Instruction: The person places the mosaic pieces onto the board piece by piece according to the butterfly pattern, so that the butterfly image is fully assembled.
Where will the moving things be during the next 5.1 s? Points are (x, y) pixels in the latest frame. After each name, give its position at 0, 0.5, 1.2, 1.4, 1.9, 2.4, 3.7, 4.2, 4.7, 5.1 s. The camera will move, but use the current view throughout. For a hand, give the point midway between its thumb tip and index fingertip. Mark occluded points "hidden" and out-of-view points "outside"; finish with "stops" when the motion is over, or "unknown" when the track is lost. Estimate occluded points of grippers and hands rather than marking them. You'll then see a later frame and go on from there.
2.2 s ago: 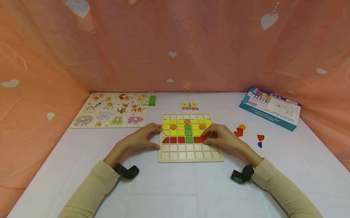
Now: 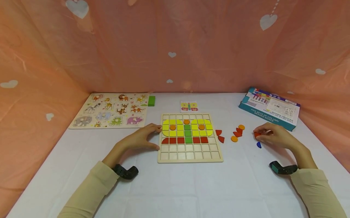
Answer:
red quarter-circle tile: (257, 134) (230, 131) (214, 141) (212, 140) stops
red quarter-circle tile: (239, 130) (239, 130) (239, 130) (239, 130) (239, 130) (239, 130) (239, 129) (239, 127) (215, 142) (213, 146)
right hand: (254, 135) (228, 133) (211, 143) (210, 140) (209, 141) (222, 129) (237, 130) (235, 128) (211, 143) (209, 147)

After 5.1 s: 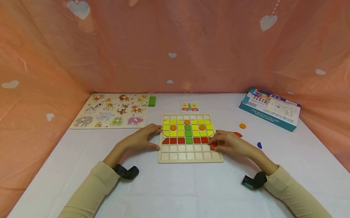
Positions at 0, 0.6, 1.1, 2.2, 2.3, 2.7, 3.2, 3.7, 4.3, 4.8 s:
orange round tile: (242, 126) (242, 126) (242, 126) (242, 126) (242, 127) (241, 125) (207, 140) (206, 145) stops
right hand: (209, 147) (211, 148) (211, 147) (240, 127) (241, 128) (237, 126) (204, 141) (202, 147) stops

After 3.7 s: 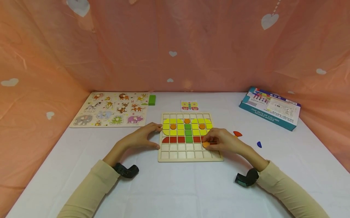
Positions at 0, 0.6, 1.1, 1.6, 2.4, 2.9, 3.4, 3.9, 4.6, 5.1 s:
red quarter-circle tile: (238, 134) (238, 134) (238, 134) (238, 134) (238, 134) (238, 134) (238, 132) (239, 132) (216, 135) (199, 146)
right hand: (202, 146) (202, 147) (202, 147) (202, 147) (240, 130) (235, 134) (234, 133) (235, 133) (213, 136) (196, 146)

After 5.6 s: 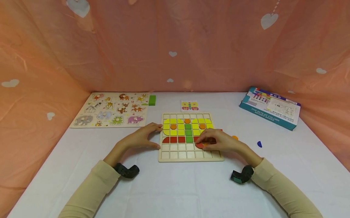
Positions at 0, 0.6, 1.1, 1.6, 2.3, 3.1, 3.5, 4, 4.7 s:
blue half-circle tile: (260, 144) (260, 144) (260, 144) (260, 144) (260, 144) (258, 142) (253, 138) (206, 134) (189, 145)
right hand: (197, 146) (197, 147) (196, 147) (232, 131) (260, 146) (257, 144) (251, 139) (205, 135) (187, 147)

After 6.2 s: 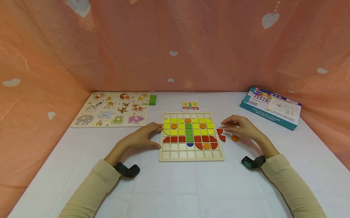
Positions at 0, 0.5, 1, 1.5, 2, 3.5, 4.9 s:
red quarter-circle tile: (220, 131) (220, 131) (220, 131) (220, 131) (223, 126) (182, 146) (182, 146)
right hand: (221, 127) (217, 131) (217, 132) (217, 132) (219, 127) (178, 146) (234, 136)

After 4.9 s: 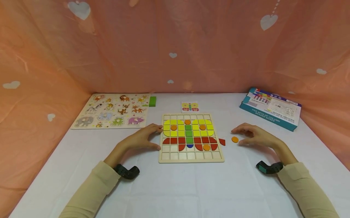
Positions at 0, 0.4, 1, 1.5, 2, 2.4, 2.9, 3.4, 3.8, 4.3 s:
orange round tile: (235, 140) (235, 139) (199, 134) (175, 144) (174, 147) stops
right hand: (233, 138) (231, 140) (195, 136) (171, 146) (171, 148) (171, 149) (171, 147) (199, 132) (222, 138) (220, 143)

